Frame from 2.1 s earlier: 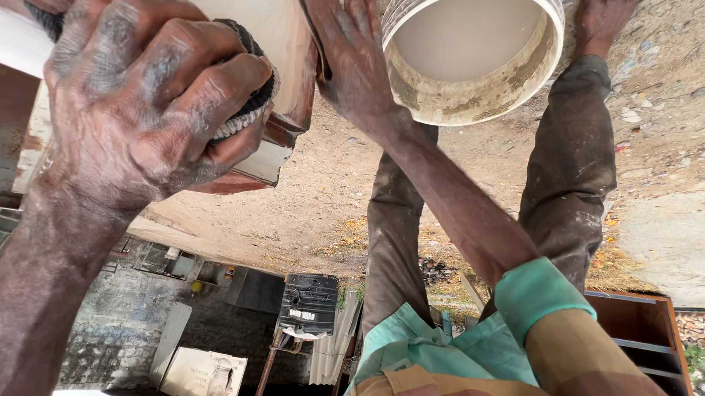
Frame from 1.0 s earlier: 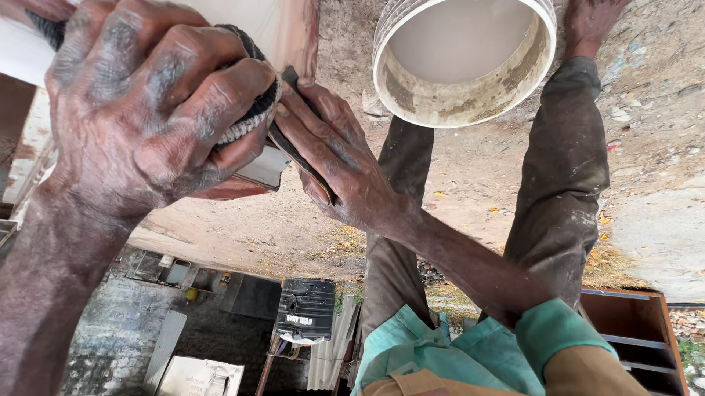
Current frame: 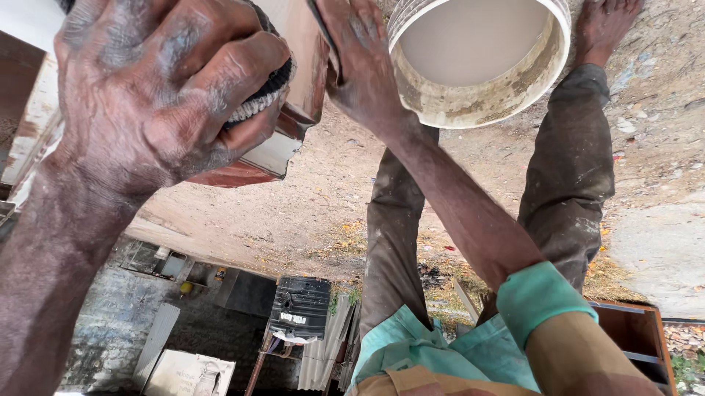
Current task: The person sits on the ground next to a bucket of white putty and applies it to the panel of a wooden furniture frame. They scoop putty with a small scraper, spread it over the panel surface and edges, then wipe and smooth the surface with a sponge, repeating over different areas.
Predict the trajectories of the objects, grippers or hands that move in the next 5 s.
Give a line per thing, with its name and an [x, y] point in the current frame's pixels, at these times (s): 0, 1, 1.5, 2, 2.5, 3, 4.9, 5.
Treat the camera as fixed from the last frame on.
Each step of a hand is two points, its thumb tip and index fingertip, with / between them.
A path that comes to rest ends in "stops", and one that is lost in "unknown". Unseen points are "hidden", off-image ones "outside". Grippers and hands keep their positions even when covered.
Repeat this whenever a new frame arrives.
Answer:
flat dark sandpaper scraper pad: [325, 35] [315, 29] [309, 43] [311, 75] [320, 36] [305, 57] [494, 150] [492, 155]
left hand: [254, 94]/[259, 63] [253, 93]/[257, 54] [252, 122]/[260, 68] [240, 100]/[259, 65] [259, 119]/[264, 62] [241, 104]/[244, 61] unknown
right hand: [304, 74]/[316, 8] [316, 63]/[322, 10] [314, 77]/[312, 16] [311, 94]/[311, 41] [312, 82]/[327, 15] [318, 67]/[312, 11] [499, 167]/[489, 140] [499, 168]/[488, 141]

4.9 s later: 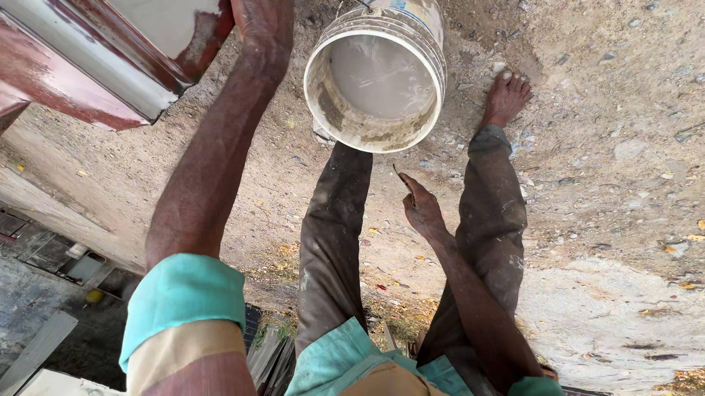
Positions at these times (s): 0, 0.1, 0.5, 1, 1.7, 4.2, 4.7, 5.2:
black and white knitted wiping cloth: hidden hidden hidden [311, 48] hidden hidden [155, 18] [145, 16]
flat dark sandpaper scraper pad: [405, 183] [403, 187] [402, 183] [392, 117] [275, 64] [271, 47] [232, 88] [262, 44]
right hand: [408, 197]/[402, 173] [407, 199]/[402, 174] [406, 195]/[400, 170] [394, 126]/[393, 108] [300, 98]/[288, 53] [264, 80]/[257, 23] [247, 93]/[237, 40] [245, 82]/[245, 26]

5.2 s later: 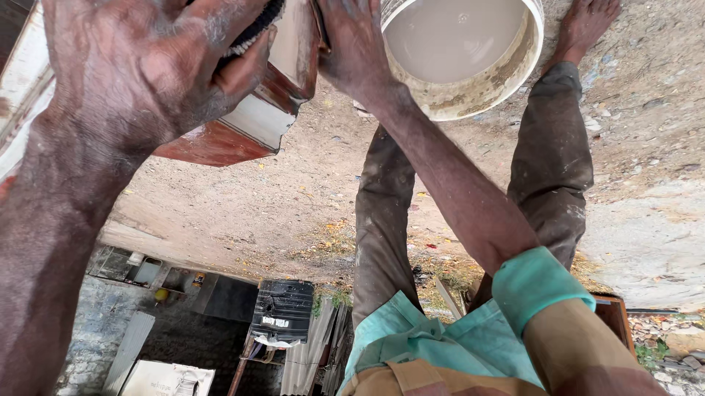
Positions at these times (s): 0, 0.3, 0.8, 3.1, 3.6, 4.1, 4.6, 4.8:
black and white knitted wiping cloth: [253, 26] [253, 28] [249, 25] hidden [237, 22] outside [372, 142] [341, 131]
flat dark sandpaper scraper pad: [321, 24] [305, 65] [316, 46] [525, 91] [532, 106] [533, 101] [459, 52] [471, 29]
left hand: [248, 46]/outside [236, 54]/[245, 11] [229, 47]/[240, 2] unknown
right hand: [305, 72]/[303, 7] [310, 86]/[310, 20] [312, 78]/[309, 8] [520, 116]/[517, 77] [538, 122]/[535, 91] [524, 102]/[525, 80] [459, 53]/[454, 38] [467, 34]/[477, 17]

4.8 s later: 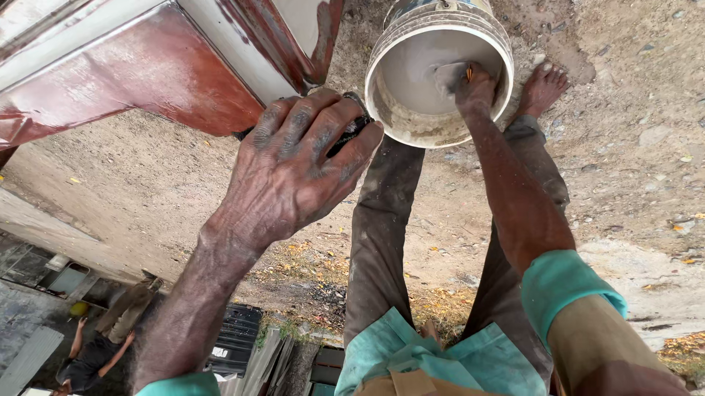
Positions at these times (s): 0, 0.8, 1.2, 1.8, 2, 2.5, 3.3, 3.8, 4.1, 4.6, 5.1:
black and white knitted wiping cloth: [348, 123] outside outside outside [286, 3] outside [288, 10] [295, 6] outside [289, 10] [290, 10]
flat dark sandpaper scraper pad: [454, 77] [350, 31] [330, 42] [329, 35] [330, 27] [332, 37] [332, 23] [355, 14] [352, 8] [341, 19] [327, 25]
left hand: [358, 161]/[374, 126] [272, 29]/[303, 10] [292, 38]/[322, 10] [282, 35]/[318, 17] [282, 45]/[311, 24] [290, 30]/[316, 21] [298, 50]/[316, 27] [297, 40]/[319, 15] [310, 34]/[332, 9] [301, 50]/[318, 24] [300, 58]/[321, 30]
right hand: [450, 80]/[459, 68] [366, 84]/[367, 31] [331, 71]/[334, 8] [325, 76]/[331, 12] [326, 74]/[336, 15] [332, 73]/[341, 22] [335, 41]/outside [357, 32]/outside [350, 36]/outside [320, 35]/[334, 2] [324, 51]/outside

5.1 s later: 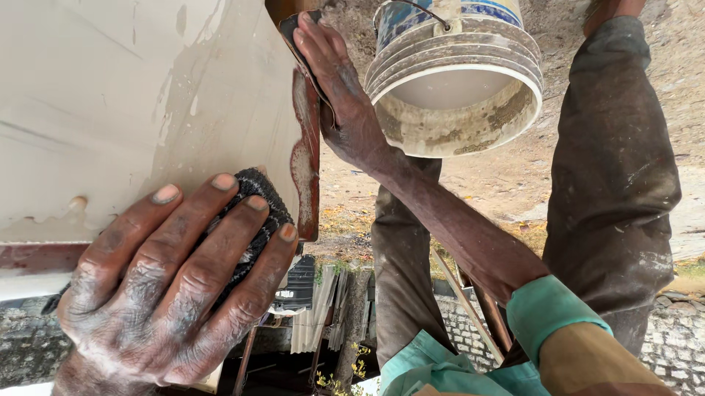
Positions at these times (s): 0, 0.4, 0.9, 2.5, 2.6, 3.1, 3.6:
white plastic bucket: [454, 73] [454, 73] [454, 73] [454, 73] [454, 73] [440, 60] [515, 33]
black and white knitted wiping cloth: [253, 215] [251, 214] [248, 213] hidden [384, 55] [353, 109] [393, 79]
flat dark sandpaper scraper pad: [304, 55] [313, 47] [314, 33] [510, 128] [572, 102] [527, 47] outside
left hand: [277, 266]/[292, 228] [281, 248]/[290, 222] [276, 243]/[283, 224] unknown
right hand: [309, 78]/[308, 24] [303, 70]/[313, 6] [309, 48]/outside [524, 130]/[525, 102] [557, 104]/[563, 74] [513, 68]/[540, 10] outside

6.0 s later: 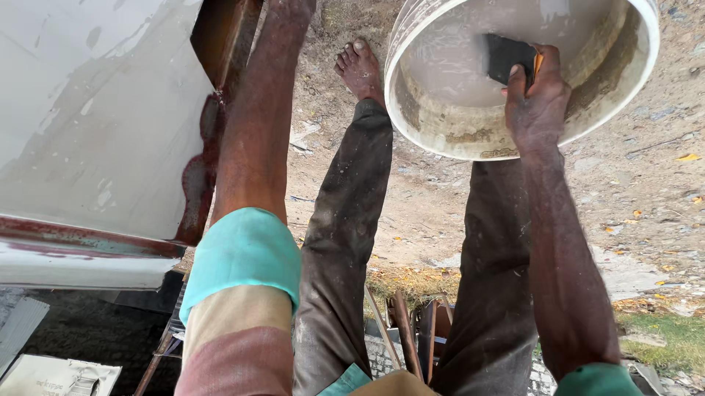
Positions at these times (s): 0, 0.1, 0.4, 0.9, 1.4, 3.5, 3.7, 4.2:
black and white knitted wiping cloth: hidden hidden [270, 189] [124, 210] [153, 258] [136, 272] [135, 272] hidden
flat dark sandpaper scraper pad: [510, 61] [522, 47] [440, 107] outside hidden [252, 3] stops
right hand: [521, 71]/[534, 53] [518, 63]/[532, 45] [436, 116]/[446, 103] outside outside [248, 19]/outside outside outside

